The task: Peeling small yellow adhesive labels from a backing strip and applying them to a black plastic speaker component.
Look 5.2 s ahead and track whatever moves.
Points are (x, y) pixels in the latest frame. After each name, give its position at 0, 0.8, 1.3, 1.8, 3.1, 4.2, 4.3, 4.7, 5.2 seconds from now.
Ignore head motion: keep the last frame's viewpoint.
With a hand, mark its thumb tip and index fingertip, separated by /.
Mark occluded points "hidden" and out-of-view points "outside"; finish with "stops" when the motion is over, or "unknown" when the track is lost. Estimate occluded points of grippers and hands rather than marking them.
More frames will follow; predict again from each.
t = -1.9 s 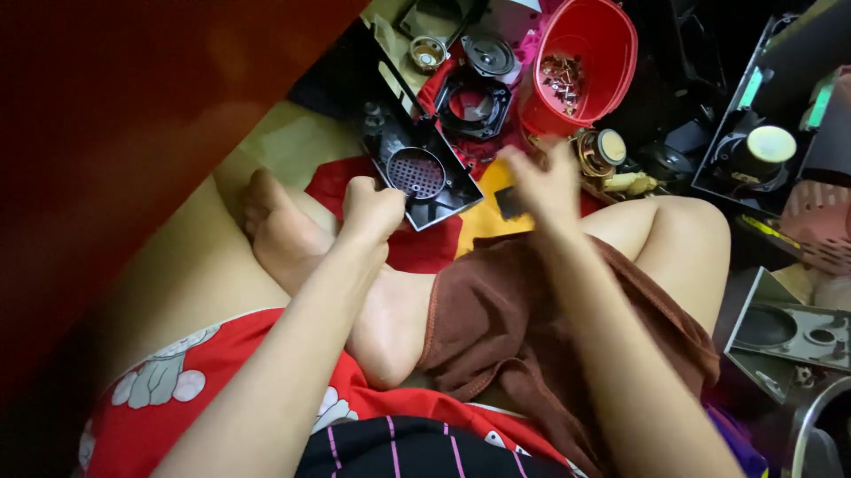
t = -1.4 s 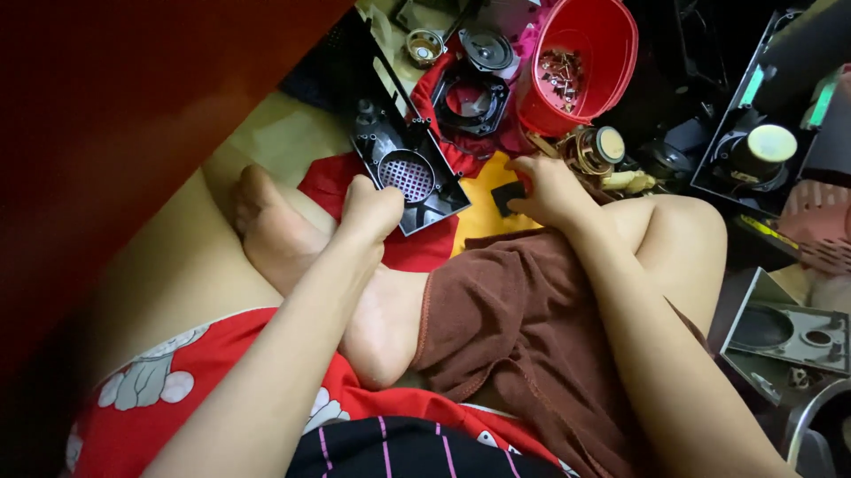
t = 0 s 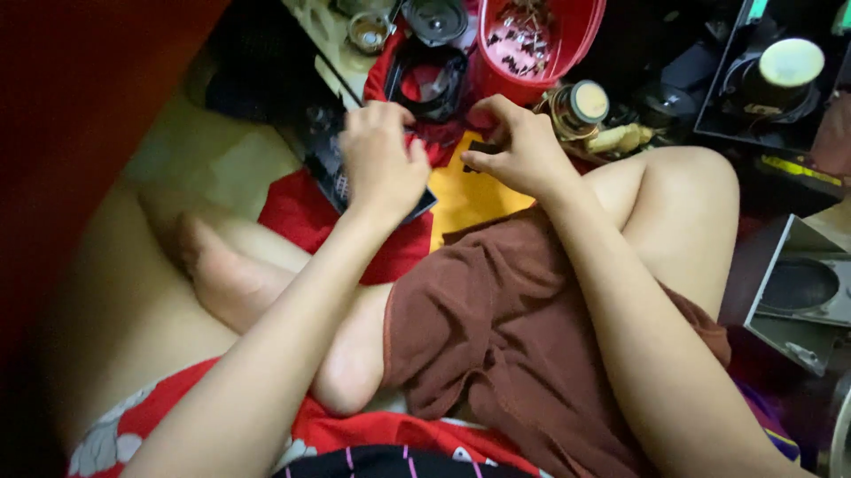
black plastic speaker housing with grille: (306, 113) (322, 119) stops
small yellowish sheet with dark back: (479, 155) (515, 135) (515, 142) (514, 139) (496, 147) (416, 226) (434, 216) (461, 201) (448, 192)
white plastic strip: (467, 37) (467, 37) (467, 37) (467, 37) (416, 203) (405, 197) (427, 186) (414, 237) (396, 229)
left hand: (419, 147)/(411, 125) (443, 135)/(419, 104) (453, 89)/(443, 81) (455, 91)/(438, 86) (425, 238)/(425, 239) (434, 245)/(424, 235) (437, 252)/(422, 241) (431, 248)/(430, 242) (459, 261)/(438, 220)
right hand: (467, 163)/(472, 118) (496, 141)/(534, 75) (495, 146)/(513, 110) (492, 148)/(505, 133) (491, 124)/(502, 120) (399, 215)/(410, 201) (412, 204)/(423, 191) (450, 182)/(463, 173) (461, 172)/(473, 170)

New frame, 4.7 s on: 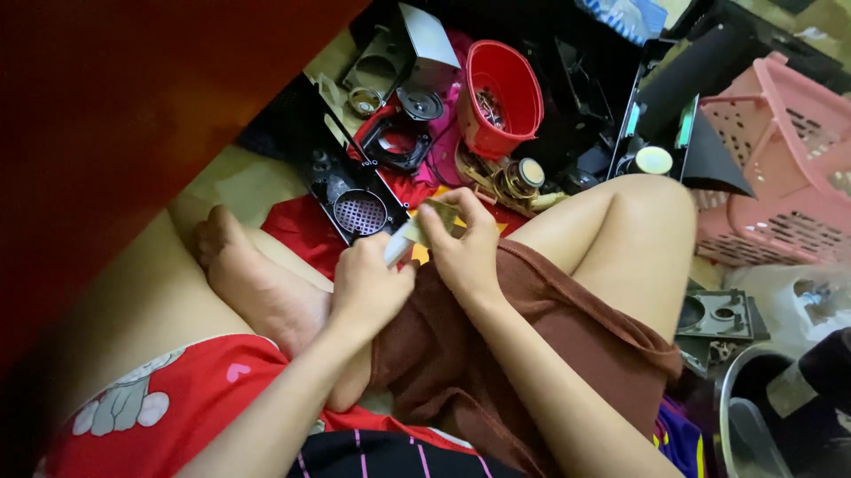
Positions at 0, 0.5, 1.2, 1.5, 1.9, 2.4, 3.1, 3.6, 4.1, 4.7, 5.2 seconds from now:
small yellowish sheet with dark back: (433, 222) (422, 220) (402, 234) (406, 234) (417, 222) (404, 238) (431, 219) (420, 222) (416, 226) (406, 240) (420, 222)
white plastic strip: (400, 243) (392, 237) (389, 224) (391, 224) (394, 225) (393, 223) (398, 223) (397, 221) stops
left hand: (405, 264)/(403, 261) (430, 270)/(410, 244) (373, 210)/(392, 240) (375, 217)/(394, 241) (379, 221)/(396, 241) (378, 218)/(394, 238) stops
right hand: (423, 210)/(433, 205) (429, 207)/(438, 206) (422, 211)/(415, 216) (421, 213)/(421, 210) (436, 201)/(440, 192) (415, 212)/(418, 194) (446, 196)/(452, 188) (432, 200)/(438, 187) (421, 207)/(438, 184) (395, 241)/(403, 199) (409, 213)/(424, 191)

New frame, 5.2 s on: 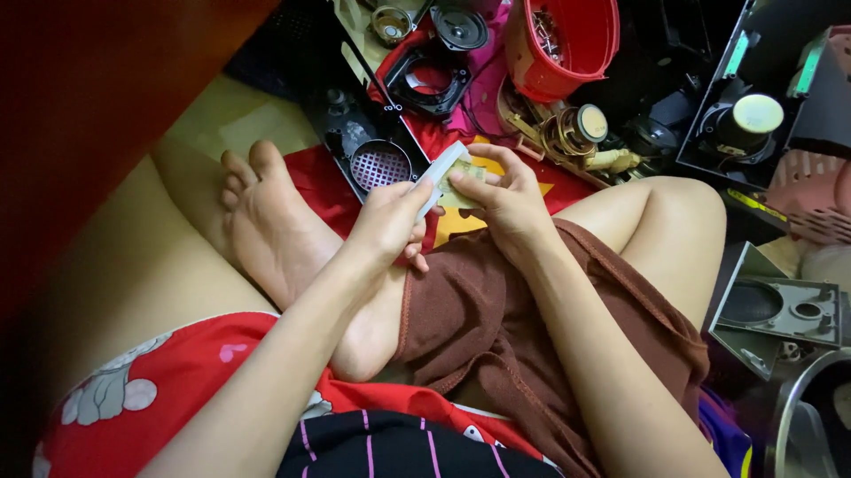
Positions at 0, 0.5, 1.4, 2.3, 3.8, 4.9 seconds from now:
small yellowish sheet with dark back: (463, 186) (465, 184) (448, 187) (467, 173) (451, 200) (458, 191)
white plastic strip: (436, 177) (437, 176) (408, 171) (433, 180) stops
left hand: (422, 176)/(437, 206) (423, 174)/(436, 208) (423, 179)/(429, 205) (445, 183)/(444, 210) (422, 171)/(438, 207) (419, 167)/(438, 210)
right hand: (452, 174)/(470, 148) (455, 177)/(473, 146) (445, 175)/(445, 172) (467, 158)/(470, 160) (441, 188)/(450, 186) (450, 180)/(459, 176)

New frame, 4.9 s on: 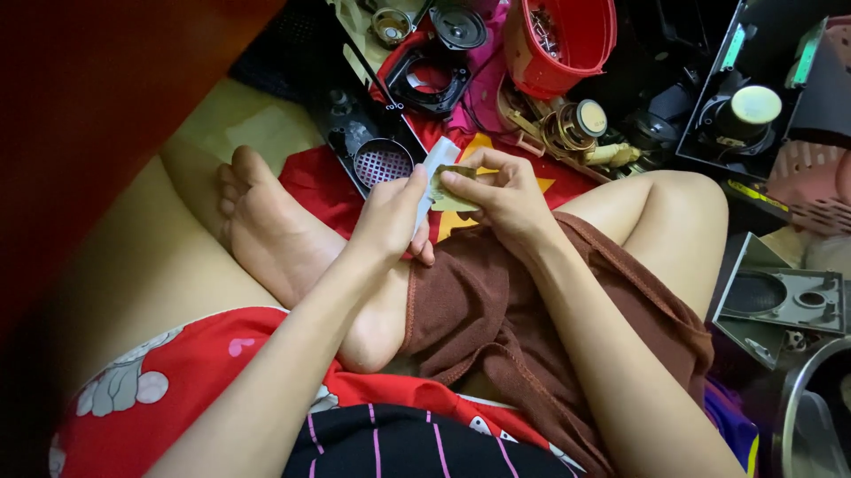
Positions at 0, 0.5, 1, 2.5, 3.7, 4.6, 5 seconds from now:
small yellowish sheet with dark back: (455, 190) (439, 247) (455, 193) (466, 175) (446, 192) (440, 194) (434, 209)
white plastic strip: (431, 175) (437, 174) (430, 172) (438, 202) (426, 193) (418, 164) (409, 158)
left hand: (416, 167)/(436, 209) (424, 169)/(435, 221) (414, 168)/(433, 204) (426, 167)/(451, 228) (439, 177)/(443, 228) (421, 164)/(429, 202) (424, 162)/(422, 197)
right hand: (446, 179)/(456, 174) (422, 237)/(422, 223) (443, 176)/(450, 169) (460, 164)/(473, 146) (435, 184)/(428, 148) (427, 195)/(437, 139) (417, 210)/(431, 123)

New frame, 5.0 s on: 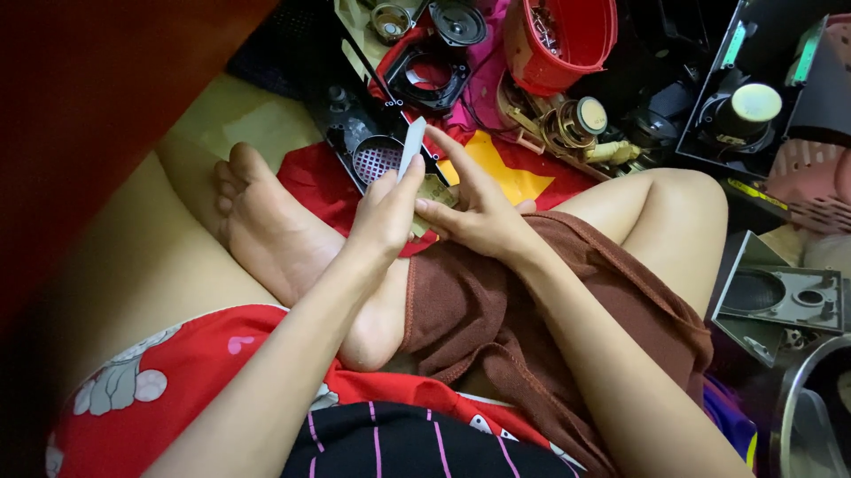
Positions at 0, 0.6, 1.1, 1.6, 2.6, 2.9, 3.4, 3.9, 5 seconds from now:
small yellowish sheet with dark back: (435, 206) (463, 164) (453, 170) (439, 195) (418, 219) (418, 222) (425, 218) (450, 186) (453, 184)
white plastic strip: (410, 154) (439, 188) (437, 194) (422, 159) (408, 158) (419, 161) (426, 161) (438, 172) (430, 199)
left hand: (425, 158)/(422, 193) (436, 175)/(443, 223) (438, 176)/(439, 229) (429, 157)/(438, 205) (396, 160)/(405, 177) (410, 161)/(414, 186) (414, 177)/(426, 176) (417, 183)/(437, 183) (419, 177)/(436, 205)
right hand: (417, 206)/(432, 119) (461, 154)/(462, 150) (447, 172)/(449, 153) (421, 204)/(438, 132) (404, 226)/(413, 218) (398, 234)/(407, 232) (404, 232)/(418, 227) (445, 166)/(449, 183) (433, 173)/(450, 199)

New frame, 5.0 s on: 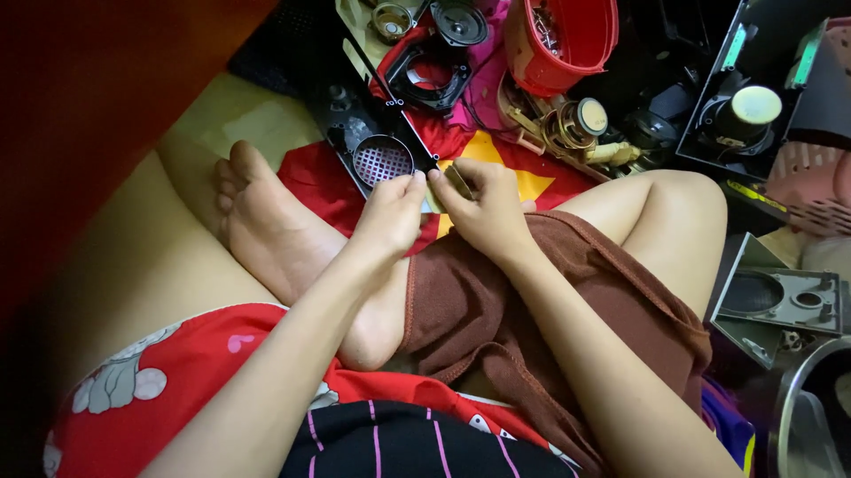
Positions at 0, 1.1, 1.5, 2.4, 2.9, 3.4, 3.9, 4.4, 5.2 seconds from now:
small yellowish sheet with dark back: (453, 186) (455, 195) (457, 194) (460, 190) (468, 184) (451, 183) (443, 173) (466, 147) (440, 164)
white plastic strip: (431, 200) (429, 204) (432, 205) (424, 196) (433, 196) (423, 172) (418, 175) (425, 185) (418, 195)
left hand: (420, 178)/(436, 207) (419, 182)/(434, 206) (422, 180)/(435, 205) (398, 167)/(423, 193) (415, 170)/(429, 195) (405, 176)/(406, 182) (407, 164)/(420, 173) (417, 192)/(408, 185) (440, 193)/(431, 198)
right hand: (434, 174)/(450, 200) (444, 193)/(443, 203) (449, 194)/(443, 203) (442, 185)/(440, 189) (450, 180)/(448, 184) (441, 168)/(453, 185) (430, 159)/(451, 182) (460, 134)/(466, 131) (425, 160)/(438, 149)

